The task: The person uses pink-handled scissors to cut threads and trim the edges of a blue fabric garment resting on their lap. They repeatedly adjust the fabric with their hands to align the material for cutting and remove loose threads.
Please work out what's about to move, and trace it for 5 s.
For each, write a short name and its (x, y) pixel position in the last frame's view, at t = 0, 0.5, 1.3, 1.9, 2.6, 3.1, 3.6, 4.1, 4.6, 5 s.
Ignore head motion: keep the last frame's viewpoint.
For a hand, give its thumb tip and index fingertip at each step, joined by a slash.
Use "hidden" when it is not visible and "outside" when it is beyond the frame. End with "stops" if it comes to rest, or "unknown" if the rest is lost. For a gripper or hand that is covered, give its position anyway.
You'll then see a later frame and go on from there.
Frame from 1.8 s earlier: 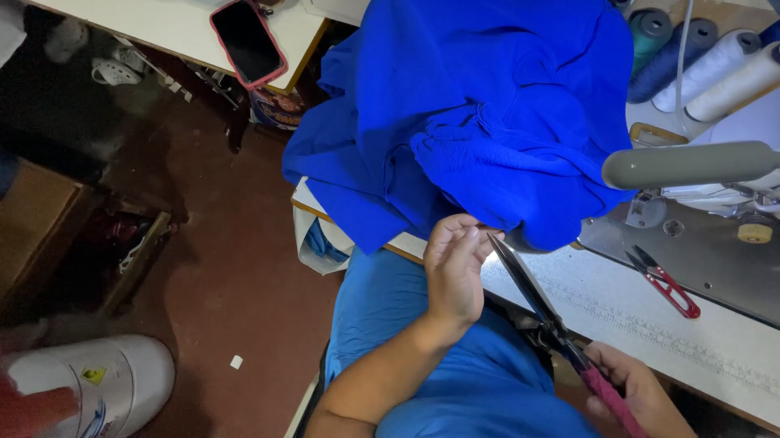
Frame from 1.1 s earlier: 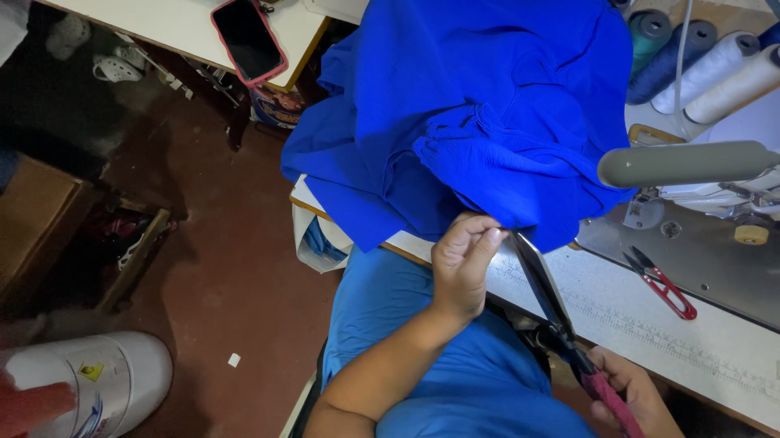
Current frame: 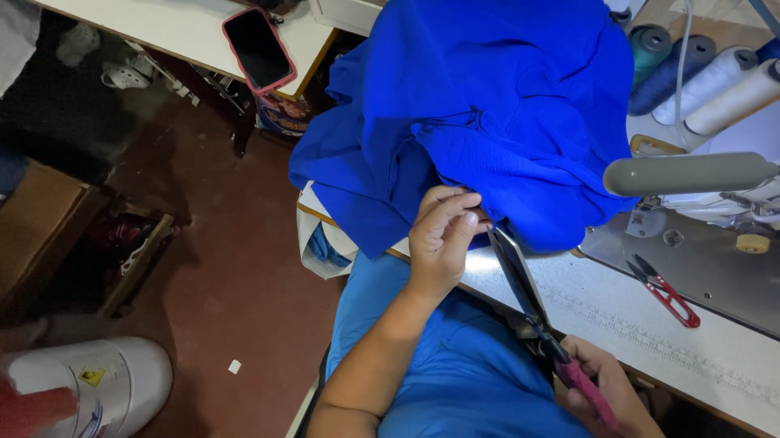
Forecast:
pink-handled scissors: (541, 330) (546, 333) (551, 329) (552, 330) (555, 335) (559, 329) (568, 320) (573, 319) (560, 318) (545, 310)
left hand: (472, 215)/(478, 198) (478, 210)/(476, 198) (456, 229)/(456, 215) (461, 244)/(457, 237) (474, 247)/(467, 253) (476, 252)/(473, 256) (471, 254)/(468, 258) (471, 259)/(465, 260) (470, 259)/(462, 260) (468, 258)/(459, 252)
right hand: (561, 382)/(565, 378) (569, 387)/(568, 382) (567, 385)/(580, 380) (572, 384)/(577, 381) (574, 394)/(577, 389) (584, 395)/(587, 380) (598, 391)/(619, 378) (598, 383)/(630, 375) (586, 384)/(613, 378) (571, 382)/(592, 368)

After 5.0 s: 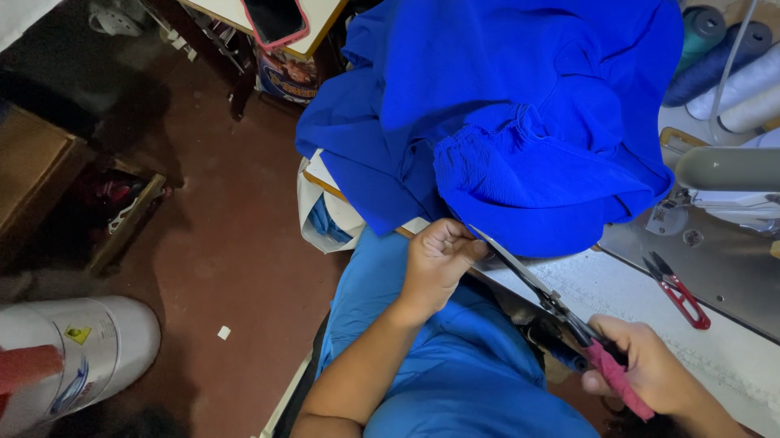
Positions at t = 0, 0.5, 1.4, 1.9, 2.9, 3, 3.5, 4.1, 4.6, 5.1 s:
pink-handled scissors: (555, 304) (551, 311) (535, 308) (529, 313) (516, 304) (516, 305) (513, 306) (519, 307) (516, 297) (514, 297)
left hand: (485, 246)/(476, 239) (482, 254)/(476, 243) (475, 258)/(465, 250) (480, 264)/(468, 251) (477, 253)/(460, 233) (476, 254)/(461, 233) (478, 264)/(463, 235) (480, 249)/(469, 229) (490, 250)/(481, 229) (489, 254)/(475, 235)
right hand: (575, 377)/(597, 364) (570, 376)/(591, 369) (551, 373)/(563, 364) (535, 374)/(550, 374) (530, 370)/(543, 359) (530, 371)/(543, 360) (518, 369)/(539, 359) (519, 366)/(536, 357) (516, 359)/(528, 345) (511, 355)/(533, 350)

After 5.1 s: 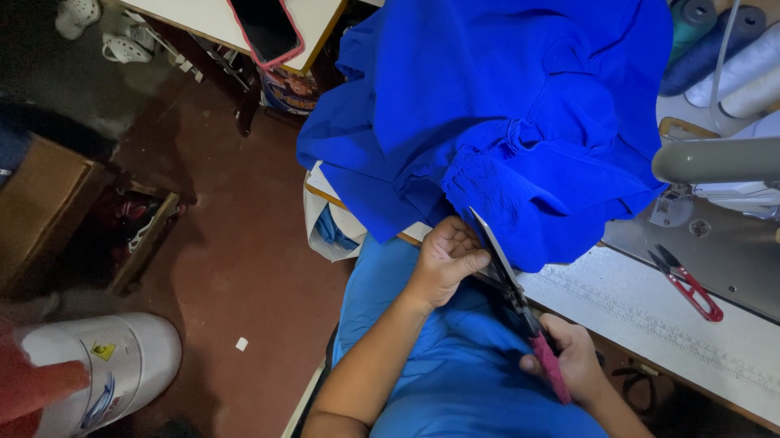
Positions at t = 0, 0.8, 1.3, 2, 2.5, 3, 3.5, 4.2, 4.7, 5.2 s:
pink-handled scissors: (518, 298) (519, 302) (515, 298) (514, 297) (515, 298) (518, 300) (520, 298) (559, 296) (588, 304) (590, 315)
royal blue garment: (490, 127) (488, 131) (487, 133) (486, 134) (486, 135) (485, 136) (484, 133) (504, 108) (518, 114) (515, 112)
left hand: (489, 257)/(474, 239) (465, 233)/(463, 246) (465, 244)/(459, 257) (463, 242)/(456, 257) (459, 241)/(449, 258) (457, 246)/(443, 267) (443, 233)/(433, 226) (536, 160)/(543, 110) (569, 194)/(549, 137) (579, 224)/(577, 229)
right hand: (517, 357)/(540, 351) (520, 361)/(542, 355) (518, 364)/(532, 347) (515, 359)/(538, 352) (519, 363)/(542, 349) (523, 360)/(545, 350) (528, 363)/(543, 353) (553, 370)/(567, 359) (575, 369)/(598, 370) (570, 379)/(591, 372)

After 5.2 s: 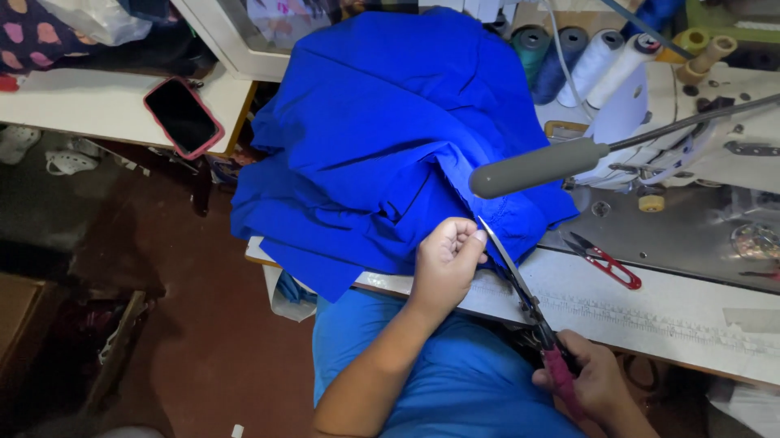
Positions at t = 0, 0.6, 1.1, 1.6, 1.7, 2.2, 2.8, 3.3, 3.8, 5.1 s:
pink-handled scissors: (533, 310) (534, 305) (527, 300) (525, 305) (523, 304) (527, 301) (525, 294) (521, 293) (522, 295) (511, 288)
royal blue garment: (400, 152) (404, 151) (406, 152) (404, 151) (403, 152) (402, 151) (392, 154) (385, 155) stops
left hand: (480, 233)/(481, 237) (480, 242)/(474, 250) (484, 253)/(479, 262) (480, 258)/(476, 268) (481, 258)/(476, 269) (463, 237)/(461, 253) (456, 246)/(450, 262) (449, 250)/(444, 265) (454, 255)/(452, 260) (462, 266)/(458, 269)
right hand: (530, 376)/(547, 364) (556, 378)/(548, 357) (539, 382)/(554, 357) (532, 377)/(552, 363) (532, 376)/(555, 362) (540, 370)/(555, 363) (544, 364)/(560, 348) (537, 355)/(559, 348) (541, 359)/(559, 352) (531, 353)/(551, 344)

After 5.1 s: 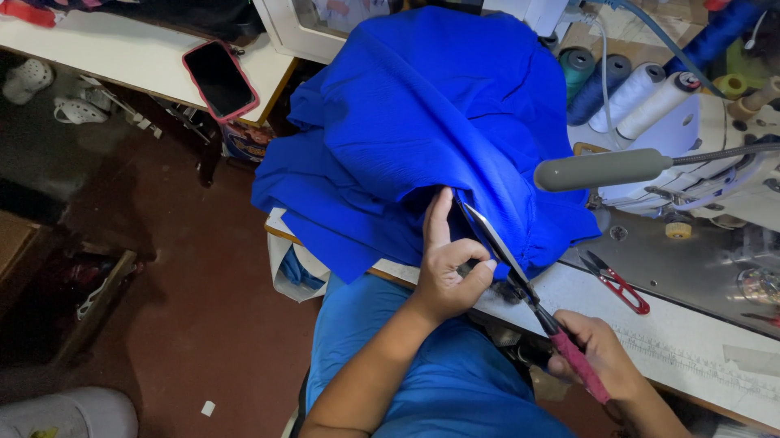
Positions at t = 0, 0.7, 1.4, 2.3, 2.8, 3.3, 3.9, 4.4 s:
pink-handled scissors: (528, 294) (529, 302) (534, 307) (520, 323) (524, 325) (531, 331) (522, 326) (503, 320)
royal blue garment: (429, 146) (436, 145) (457, 136) (440, 151) (432, 153) (432, 153) (428, 153) (421, 158)
thin blue fabric strip: hidden (493, 278) (493, 278) (474, 291) (480, 291) (480, 303) (475, 300) (471, 295)
left hand: (491, 263)/(486, 265) (409, 154)/(420, 141) (431, 137)/(425, 122) (460, 266)/(455, 279) (467, 269)/(465, 275) (463, 285)/(455, 291) (463, 293)/(451, 299) (454, 293)/(448, 303)
right hand: (542, 359)/(560, 354) (543, 366)/(563, 360) (548, 369)/(563, 364) (536, 380)/(548, 378) (547, 383)/(544, 376) (562, 392)/(557, 386) (552, 390)/(554, 376) (533, 380)/(521, 364)

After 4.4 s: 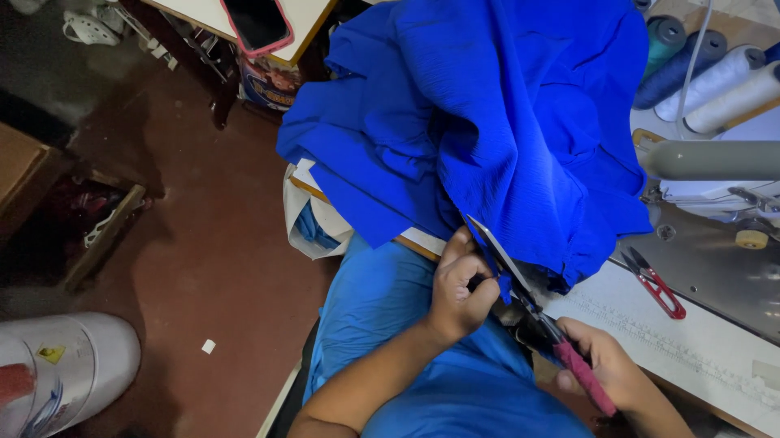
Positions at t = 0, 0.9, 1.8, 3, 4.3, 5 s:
pink-handled scissors: (533, 309) (524, 300) (510, 283) (503, 267) (683, 369) (689, 424)
royal blue garment: (478, 125) (476, 127) (478, 127) (479, 128) (496, 117) (496, 117)
thin blue fabric strip: (501, 280) (499, 278) (491, 268) (492, 265) (579, 316) (453, 197)
left hand: (491, 277)/(483, 287) (487, 277)/(482, 285) (487, 282)/(477, 290) (492, 286)/(480, 299) (525, 314)/(526, 311) (489, 227)/(485, 221)
right hand: (560, 375)/(543, 355) (538, 360)/(553, 357) (527, 342)/(543, 339) (524, 323)/(509, 326) outside/(697, 433) outside

